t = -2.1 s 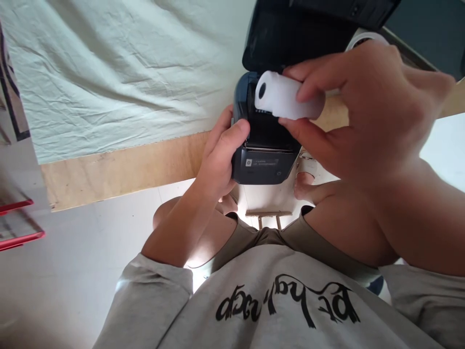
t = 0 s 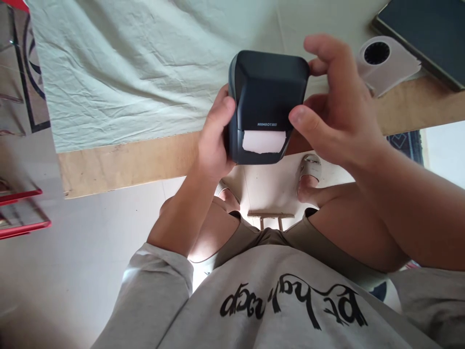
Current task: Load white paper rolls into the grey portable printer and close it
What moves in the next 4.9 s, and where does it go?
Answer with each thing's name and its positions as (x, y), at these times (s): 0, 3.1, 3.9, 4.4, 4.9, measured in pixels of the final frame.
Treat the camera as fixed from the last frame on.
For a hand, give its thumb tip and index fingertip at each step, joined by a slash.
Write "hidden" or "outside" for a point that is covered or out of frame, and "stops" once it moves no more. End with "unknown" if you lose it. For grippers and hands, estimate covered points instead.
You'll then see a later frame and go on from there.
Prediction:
thin white paper roll with wide black core: (372, 61) (372, 61) (330, 94) (323, 94) (292, 85)
left hand: (230, 97)/(256, 93) (247, 91)/(268, 85) (243, 93)/(260, 87) (243, 93)/(257, 86) (254, 100)/(260, 80)
right hand: (296, 115)/(310, 47) (343, 91)/(376, 29) (321, 112)/(318, 77) (321, 113)/(317, 77) (296, 106)/(299, 71)

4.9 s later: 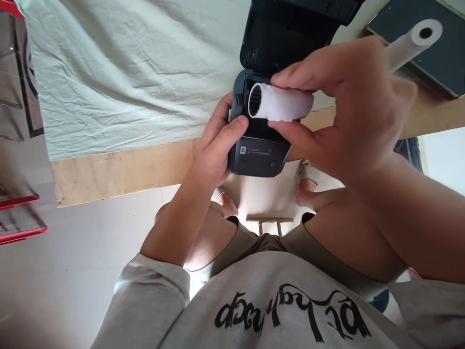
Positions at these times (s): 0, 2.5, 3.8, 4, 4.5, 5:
thin white paper roll with wide black core: (280, 102) hidden (398, 70) (360, 98) (319, 94) (318, 94)
left hand: (244, 115)/(251, 93) (224, 111)/(238, 127) (241, 112)/(253, 97) (243, 110)/(253, 98) (243, 113)/(252, 100) (236, 120)/(245, 104)
right hand: (286, 121)/(289, 85) (275, 148)/(287, 70) (369, 108)/(365, 56) (332, 114)/(343, 85) (313, 119)/(332, 67) unknown

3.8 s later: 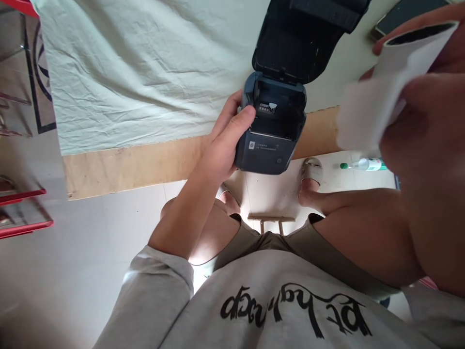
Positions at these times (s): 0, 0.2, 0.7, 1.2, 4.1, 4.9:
grey portable printer: (275, 114) (275, 115) (274, 117) (265, 125) (259, 119) (265, 104)
thick white paper roll: (411, 51) (411, 51) (411, 51) (411, 51) hidden (268, 124)
thin white paper roll with wide black core: (403, 68) (366, 96) (326, 91) (330, 89) stops
left hand: (250, 108)/(261, 94) (252, 106)/(262, 95) (252, 109)/(261, 97) (246, 115)/(255, 100) (248, 113)/(253, 92) (262, 133)/(253, 87)
right hand: (374, 104)/(372, 55) (338, 111)/(349, 83) (319, 116)/(339, 66) unknown

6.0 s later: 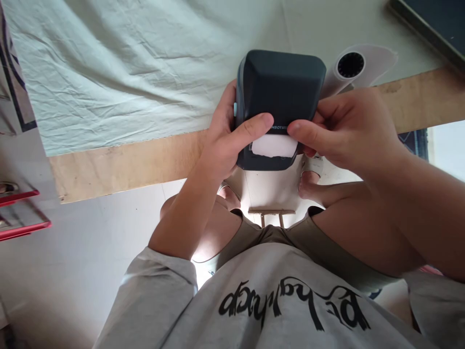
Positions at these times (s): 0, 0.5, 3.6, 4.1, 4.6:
grey portable printer: (278, 109) (278, 104) (279, 106) (278, 108) (272, 123)
thin white paper roll with wide black core: (344, 73) (344, 73) (344, 81) (338, 97) (300, 97)
left hand: (267, 115)/(264, 81) (237, 96)/(255, 108) (252, 103)/(265, 88) (252, 102)/(266, 88) (252, 101)/(272, 88)
right hand: (292, 129)/(317, 141) (306, 119)/(307, 140) (329, 106)/(351, 59) (326, 118)/(331, 77) (307, 134)/(310, 75)

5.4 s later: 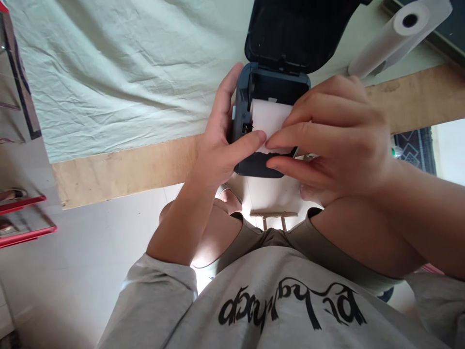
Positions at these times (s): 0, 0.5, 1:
grey portable printer: (272, 97) (278, 105) (276, 119)
left hand: (265, 129)/(250, 65) (265, 142)/(247, 65) (266, 118)/(265, 100)
right hand: (283, 167)/(276, 144) (363, 75)/(360, 2) (297, 131)/(293, 75)

